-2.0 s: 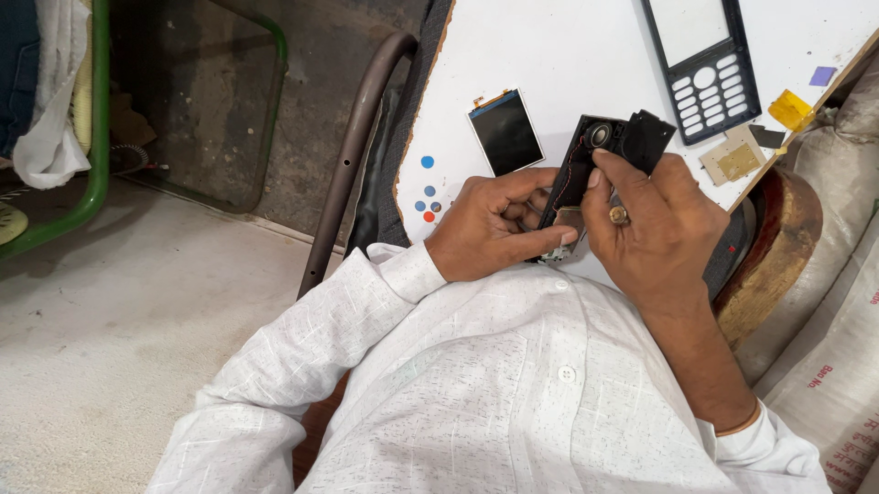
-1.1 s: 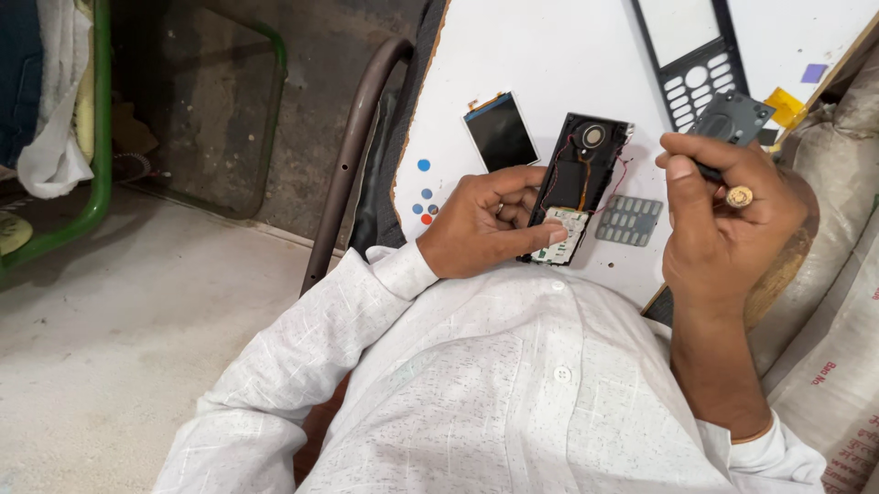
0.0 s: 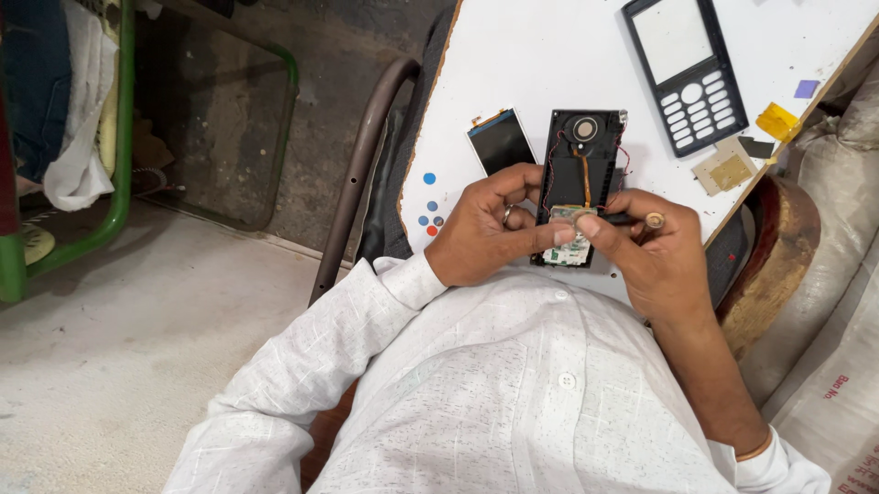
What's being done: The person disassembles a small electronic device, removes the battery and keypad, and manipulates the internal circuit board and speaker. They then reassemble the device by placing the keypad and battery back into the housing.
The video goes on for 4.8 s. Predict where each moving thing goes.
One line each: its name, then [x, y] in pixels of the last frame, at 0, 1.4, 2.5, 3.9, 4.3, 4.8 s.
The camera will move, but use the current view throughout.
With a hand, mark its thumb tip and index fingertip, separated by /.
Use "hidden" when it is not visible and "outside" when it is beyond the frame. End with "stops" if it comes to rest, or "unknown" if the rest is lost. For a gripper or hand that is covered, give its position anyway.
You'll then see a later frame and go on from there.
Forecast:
black phone housing with circuit board: [577, 187] [570, 204] [574, 203] [565, 208] stops
brass-capped screwdriver: [639, 220] [617, 238] stops
left hand: [565, 234]/[568, 198] [561, 177]/[562, 136] [569, 168]/[580, 141] [560, 175]/[569, 127] [560, 181]/[563, 128] [555, 179]/[551, 123]
right hand: [586, 221]/[587, 224] [566, 240]/[565, 242] [566, 239]/[565, 243] [562, 243]/[561, 249] stops

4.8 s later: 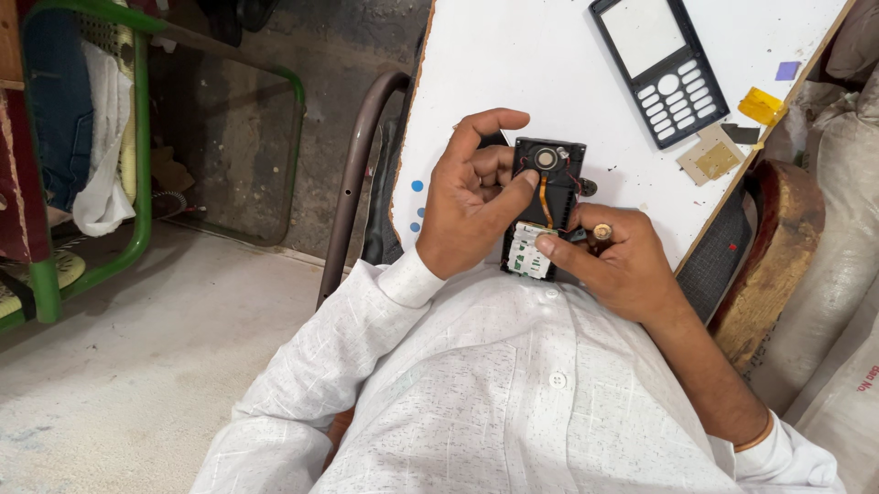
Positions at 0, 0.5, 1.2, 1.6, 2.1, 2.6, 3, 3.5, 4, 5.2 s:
black phone housing with circuit board: [543, 207] [561, 200] [556, 181] [541, 209] [585, 223] [575, 224] [575, 225] [569, 232] [567, 240] [558, 276]
black plastic speaker cover plate: hidden hidden [592, 188] [578, 225] [625, 245] [616, 245] [615, 247] [622, 231] [627, 233] [647, 214]
brass-capped screwdriver: [595, 235] [616, 227] [629, 227] [610, 259] [655, 283] [644, 284] [643, 287] [653, 276] [646, 276] [673, 261]
left hand: [529, 178]/[520, 123] [515, 170]/[537, 121] [520, 220]/[524, 152] [503, 244]/[514, 179] [530, 273]/[544, 219] [530, 277]/[536, 220] [528, 279]/[539, 222] [536, 279]/[547, 236] [537, 289]/[548, 247] [533, 300]/[555, 270]
right hand: [543, 244]/[548, 252] [569, 230]/[556, 230] [585, 213]/[569, 218] [555, 247]/[548, 236] [596, 263]/[588, 246] [586, 261]/[578, 244] [582, 267]/[574, 248] [598, 253]/[590, 234] [591, 249]/[592, 243] [604, 233]/[609, 217]

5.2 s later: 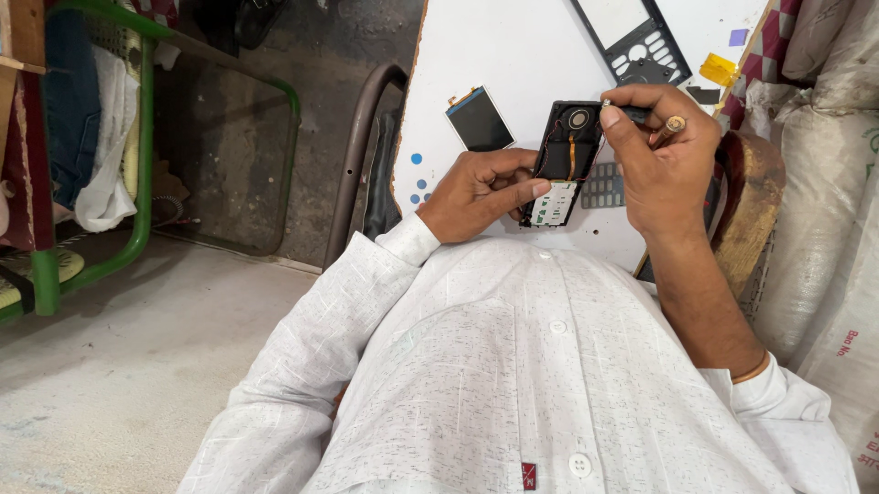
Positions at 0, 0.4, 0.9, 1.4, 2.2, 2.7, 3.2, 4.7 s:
black phone housing with circuit board: [564, 165] [563, 168] [562, 165] [552, 154] [553, 149] [551, 148] [547, 150] [548, 140]
black plastic speaker cover plate: [643, 77] [638, 77] [646, 78] [606, 98] [577, 94] stops
brass-capped screwdriver: [668, 129] [659, 133] [657, 143] [621, 137] [653, 93] [653, 91] [647, 95] [700, 88]
left hand: [543, 189]/[561, 165] [544, 191]/[561, 171] [541, 190]/[558, 169] [531, 174]/[544, 164] [530, 168]/[544, 161] [528, 163]/[541, 153] [527, 166]/[542, 157] [525, 157]/[537, 150]
right hand: [606, 111]/[609, 100] [609, 113]/[601, 103] [602, 120]/[606, 97] [599, 133]/[592, 116] [590, 75]/[594, 60] [585, 75]/[586, 68] [584, 76]/[589, 79] [636, 59]/[634, 45]

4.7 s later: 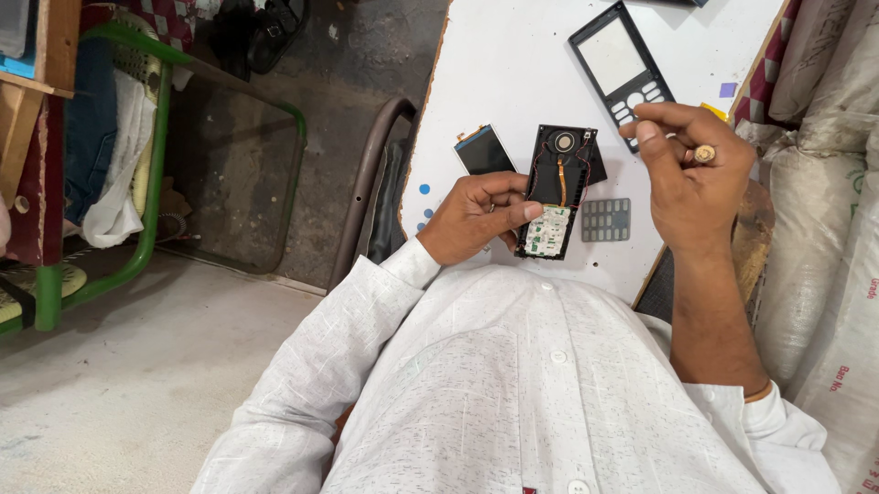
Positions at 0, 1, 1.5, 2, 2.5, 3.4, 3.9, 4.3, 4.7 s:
black phone housing with circuit board: [556, 192] [531, 168] [531, 166] [539, 178] [539, 178] [552, 190] [552, 198] [556, 205] [556, 208]
black plastic speaker cover plate: [595, 163] [595, 163] [595, 163] [595, 163] [595, 139] [600, 119] [548, 135] [552, 147] [552, 152]
brass-capped screwdriver: [699, 155] [651, 230] [658, 229] [638, 191] [635, 178] [661, 186] [620, 197] [636, 194] [636, 194]
left hand: [535, 207]/[546, 200] [515, 184]/[529, 172] [515, 181]/[528, 169] [520, 189]/[533, 175] [519, 190]/[533, 176] [532, 202]/[546, 191] [538, 210]/[555, 196] [541, 216]/[558, 201] [539, 218]/[556, 203]
right hand: [640, 126]/[638, 113] [602, 243]/[628, 209] [600, 240]/[630, 201] [592, 183]/[618, 159] [605, 158]/[618, 154] [628, 146]/[633, 139] [563, 171]/[580, 151] [579, 181]/[586, 150] [585, 175]/[587, 156]

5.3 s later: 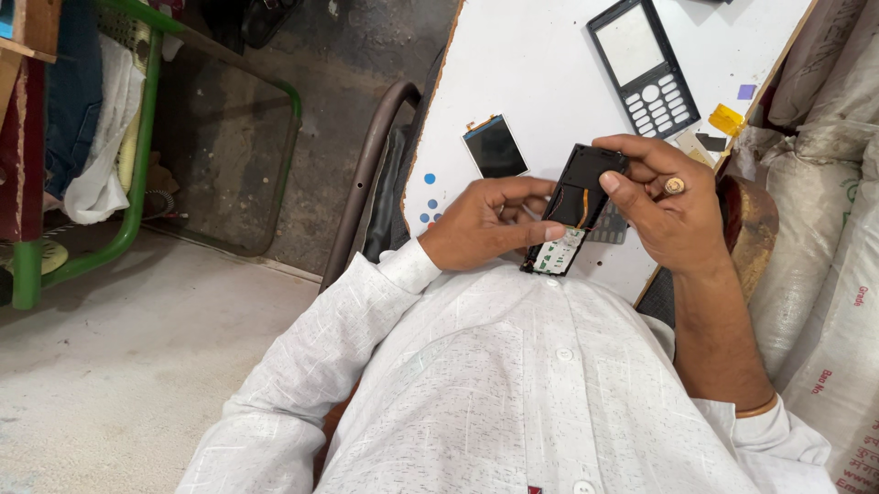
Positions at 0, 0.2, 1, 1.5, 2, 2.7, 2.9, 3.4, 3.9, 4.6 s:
black phone housing with circuit board: [573, 210] [572, 213] [572, 218] [567, 205] [478, 119] [538, 173] [545, 175] [569, 170] [529, 141] [420, 109]
black plastic speaker cover plate: [593, 167] [593, 170] [586, 182] [574, 163] [479, 72] [567, 136] [575, 138] [603, 138] [554, 101] [422, 57]
small LCD screen: [494, 148] [494, 148] [494, 148] [494, 148] [494, 148] [494, 148] [494, 148] [494, 148] [502, 139] [513, 126]
brass-capped screwdriver: [670, 187] [674, 192] [663, 208] [649, 197] [794, 166] [635, 179] [645, 176] [665, 190] [660, 187] [607, 154]
left hand: [555, 230]/[569, 195] [561, 194]/[570, 160] [565, 190]/[575, 173] [564, 178]/[569, 171] [472, 79]/[479, 80] [559, 142]/[561, 144] [566, 145]/[571, 141] [599, 144]/[607, 137] [560, 115]/[559, 112] [430, 62]/[435, 63]
right hand: [606, 178]/[600, 145] [609, 185]/[606, 149] [604, 188]/[601, 176] [593, 178]/[589, 166] [729, 137]/[733, 134] [607, 157]/[615, 147] [613, 157]/[625, 143] [610, 175]/[619, 161] [603, 180]/[609, 166] [528, 149]/[533, 122]

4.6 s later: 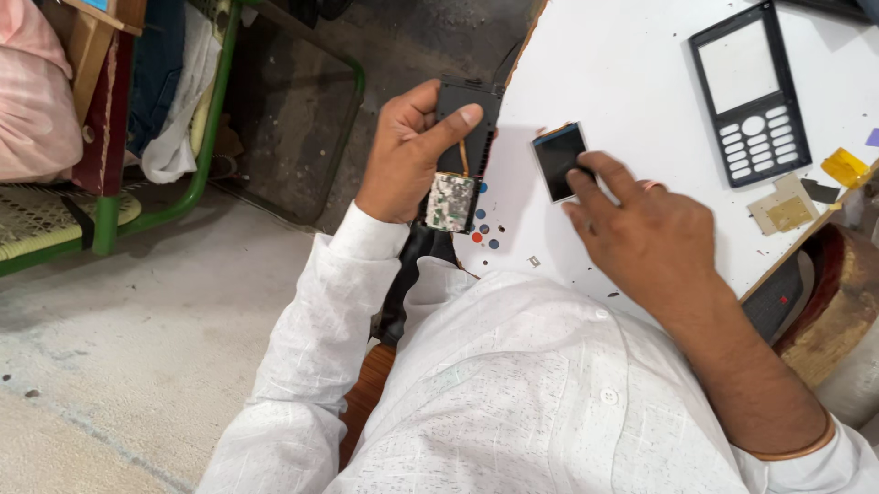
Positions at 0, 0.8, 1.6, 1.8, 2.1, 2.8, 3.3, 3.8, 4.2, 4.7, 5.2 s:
black phone housing with circuit board: [459, 156] [512, 159] [521, 159] [521, 159] [524, 161] [569, 191] [553, 226] [555, 239] [552, 244] [547, 237] [549, 237]
black plastic speaker cover plate: [468, 104] [503, 112] [513, 111] [514, 110] [516, 112] [575, 145] [560, 180] [562, 193] [559, 199] [553, 191] [554, 191]
small LCD screen: [563, 161] [584, 152] [620, 153] [623, 154] [648, 138] [628, 208] [666, 282] [728, 383] [716, 404] [588, 235] [610, 214]
brass-capped screwdriver: [658, 225] [601, 175] [634, 189] [635, 191] [659, 184] [717, 229] [733, 341] [709, 314] [693, 295] [675, 276] [668, 293]
left hand: [475, 111]/[481, 110] [486, 110]/[507, 118] [494, 113]/[517, 122] [498, 111]/[518, 124] [499, 114]/[522, 120] [556, 144]/[577, 154] [545, 180]/[564, 190] [549, 191]/[564, 205] [545, 197]/[557, 210] [542, 186]/[556, 200] [544, 185]/[557, 199]
right hand: [571, 206]/[580, 178] [555, 188]/[608, 125] [599, 174]/[629, 158] [597, 165]/[624, 150] [644, 143]/[653, 136] [653, 201]/[647, 192] [675, 298]/[662, 289] [745, 399]/[715, 384] [745, 423]/[708, 413] [619, 263]/[613, 257] [616, 256]/[621, 255]

